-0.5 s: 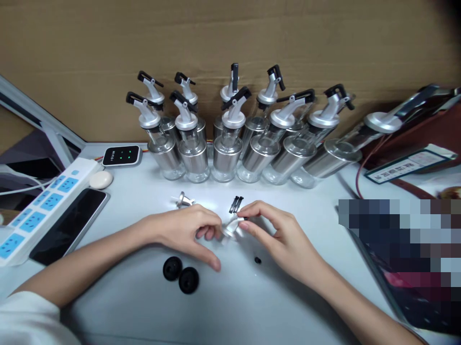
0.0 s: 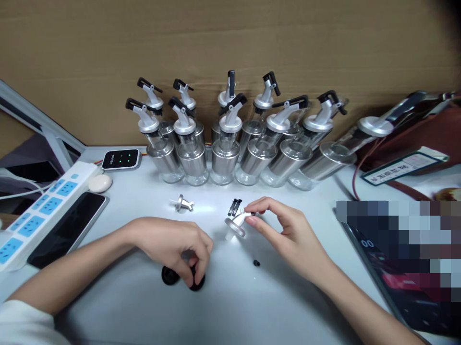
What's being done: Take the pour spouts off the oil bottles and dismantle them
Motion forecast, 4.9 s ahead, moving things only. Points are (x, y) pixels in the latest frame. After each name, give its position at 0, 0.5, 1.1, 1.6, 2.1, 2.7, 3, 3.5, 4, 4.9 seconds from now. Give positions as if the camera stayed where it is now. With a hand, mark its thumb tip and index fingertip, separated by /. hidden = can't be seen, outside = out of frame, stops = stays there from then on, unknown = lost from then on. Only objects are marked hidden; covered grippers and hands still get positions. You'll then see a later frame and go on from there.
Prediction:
silver pour spout body: (236, 223) (243, 215) (244, 223) (240, 213) (239, 214) (235, 221) (231, 224) (226, 219) (225, 216) (227, 221)
black ribbed rubber stopper: (195, 278) (228, 219) (226, 226) (227, 225) (227, 224) (223, 229) (221, 235) (226, 232) (225, 229) (226, 233)
left hand: (192, 285)/(197, 289) (222, 223)/(225, 221) (220, 234)/(221, 231) (218, 232)/(219, 230) (218, 230)/(220, 227) (216, 240)/(231, 212) (218, 247)/(232, 219) (222, 244)/(226, 219) (222, 240)/(221, 220) (218, 239)/(217, 231)
right hand: (246, 216)/(243, 216) (251, 207)/(248, 213) (253, 210)/(250, 212) (250, 210)/(251, 209) (251, 212)/(251, 210) (245, 221)/(250, 223) (242, 221)/(242, 221) (228, 246)/(226, 222) (229, 238)/(225, 215) (228, 243)/(222, 221)

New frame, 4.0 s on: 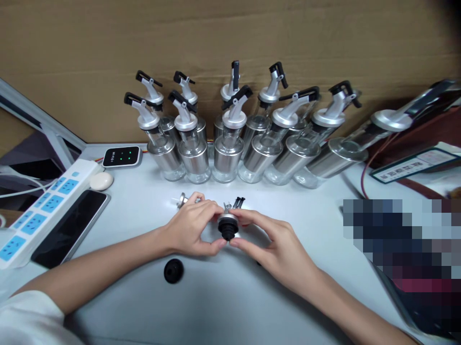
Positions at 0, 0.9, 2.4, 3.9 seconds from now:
silver pour spout body: (228, 216) (230, 220) (227, 228) (226, 235)
black ribbed rubber stopper: (228, 228) (229, 232) (226, 240) (225, 246)
left hand: (225, 239)/(224, 219) (220, 239)/(220, 231) (220, 247)/(218, 236) (220, 249)/(210, 244)
right hand: (233, 238)/(228, 214) (231, 243)/(225, 221) (236, 247)/(225, 231) (234, 250)/(235, 253)

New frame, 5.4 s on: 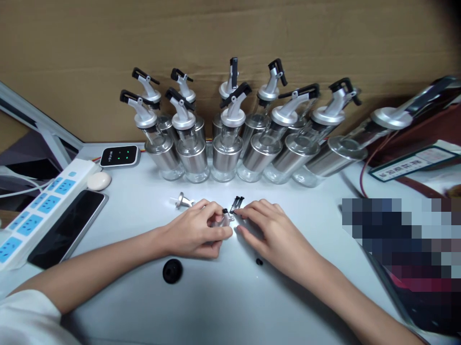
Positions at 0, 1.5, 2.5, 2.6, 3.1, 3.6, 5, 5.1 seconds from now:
silver pour spout body: (225, 219) (233, 225) (231, 221) (231, 221) (232, 220) (232, 220) (229, 223) (227, 224)
black spout lever: (239, 203) (247, 212) (243, 212) (244, 212) (240, 212) (240, 212) (235, 209) (234, 209)
small black spout tip cap: (225, 211) (236, 215) (232, 210) (231, 210) (230, 208) (231, 208) (227, 207) (225, 207)
left hand: (218, 234)/(230, 235) (231, 250)/(236, 237) (230, 245)/(235, 233) (231, 245)/(235, 232) (232, 246)/(232, 230) (231, 246)/(232, 228) (229, 252)/(227, 226) (227, 250)/(228, 227)
right hand: (240, 226)/(232, 216) (253, 219)/(252, 219) (253, 216)/(253, 225) (252, 217)/(251, 227) (249, 222)/(242, 229) (250, 221)/(244, 229) (232, 235)/(234, 214) (232, 235)/(233, 213)

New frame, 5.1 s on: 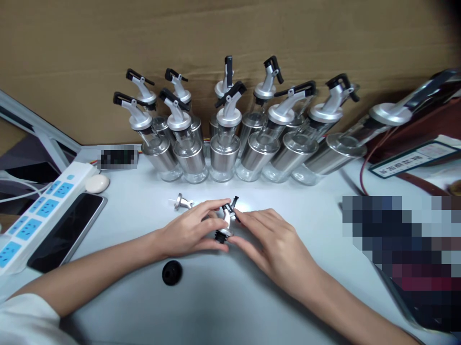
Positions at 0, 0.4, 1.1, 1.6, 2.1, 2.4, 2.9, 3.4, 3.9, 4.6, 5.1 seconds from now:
silver pour spout body: (226, 223) (226, 223) (226, 216) (229, 227) outside (338, 58) (357, 43) hidden (267, 187) (267, 166) (256, 187)
black ribbed rubber stopper: (221, 237) (221, 236) (224, 229) (224, 238) hidden hidden hidden hidden hidden (258, 183) (246, 207)
black spout lever: (231, 209) (231, 212) (230, 205) (284, 163) hidden (340, 44) (361, 27) hidden (272, 181) (272, 171) (271, 161)
glass oil bottle with steel sleeve: hidden hidden hidden hidden (344, 124) (344, 124) (330, 118) hidden (228, 269) (232, 257) (227, 282)
left hand: (226, 250)/(227, 226) (227, 249)/(228, 227) (224, 239)/(208, 229) (221, 237)/(228, 235) (213, 238)/(205, 249) (214, 235)/(207, 246) (211, 235)/(213, 247) (221, 248)/(220, 245) (229, 291)/(227, 256) (227, 296)/(237, 257) (229, 289)/(241, 264)
right hand: (231, 235)/(232, 212) (232, 232)/(229, 217) (238, 226)/(230, 219) (230, 224)/(227, 227) (377, 44)/(384, 53) (326, 61)/(320, 76) (310, 70)/(340, 74) unknown

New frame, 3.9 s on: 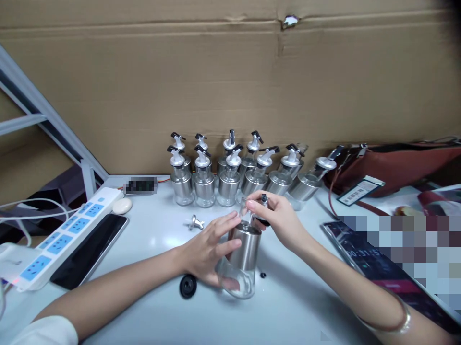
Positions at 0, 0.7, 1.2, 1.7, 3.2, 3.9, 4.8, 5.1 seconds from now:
silver pour spout body: (262, 203) (260, 188) (256, 199) (251, 204) (293, 159) stops
black ribbed rubber stopper: (316, 169) (257, 196) (252, 209) (249, 213) hidden hidden hidden hidden
black spout lever: (264, 198) (263, 191) (262, 185) (257, 190) (306, 149) (296, 148) stops
glass oil bottle with steel sleeve: (243, 251) (244, 253) (243, 259) (241, 261) (275, 183) stops
left hand: (241, 293)/(242, 242) (241, 294)/(248, 245) (242, 293)/(250, 256) (241, 297)/(254, 276) (224, 241)/(237, 238) (225, 243)/(238, 239) (230, 251)/(237, 252) (228, 252)/(235, 253)
right hand: (243, 202)/(247, 209) (267, 160)/(262, 185) (263, 170)/(257, 194) (259, 178)/(253, 202) (289, 137)/(296, 154) (280, 155)/(283, 143) (241, 199)/(242, 216) (210, 220)/(195, 221)

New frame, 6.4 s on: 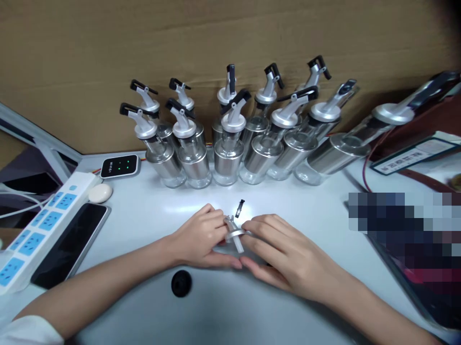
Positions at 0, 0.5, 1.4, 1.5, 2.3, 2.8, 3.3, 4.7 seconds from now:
silver pour spout body: (235, 233) (234, 234) (232, 241) (231, 245) (231, 248) (228, 250) (229, 248) (229, 255)
small black spout tip cap: hidden hidden hidden hidden (265, 254) (256, 233) (251, 231) (242, 242)
left hand: (246, 270)/(225, 244) (233, 236)/(224, 241) (235, 250)/(219, 250) (234, 247)/(219, 249) (230, 246)/(215, 252) (223, 247)/(212, 254) (224, 247)/(212, 253) (227, 254)/(214, 258)
right hand: (245, 255)/(241, 249) (246, 255)/(238, 253) (249, 262)/(225, 260) (257, 259)/(234, 248) (269, 257)/(266, 259) (262, 233)/(246, 232) (260, 232)/(240, 230) (247, 243)/(243, 246)

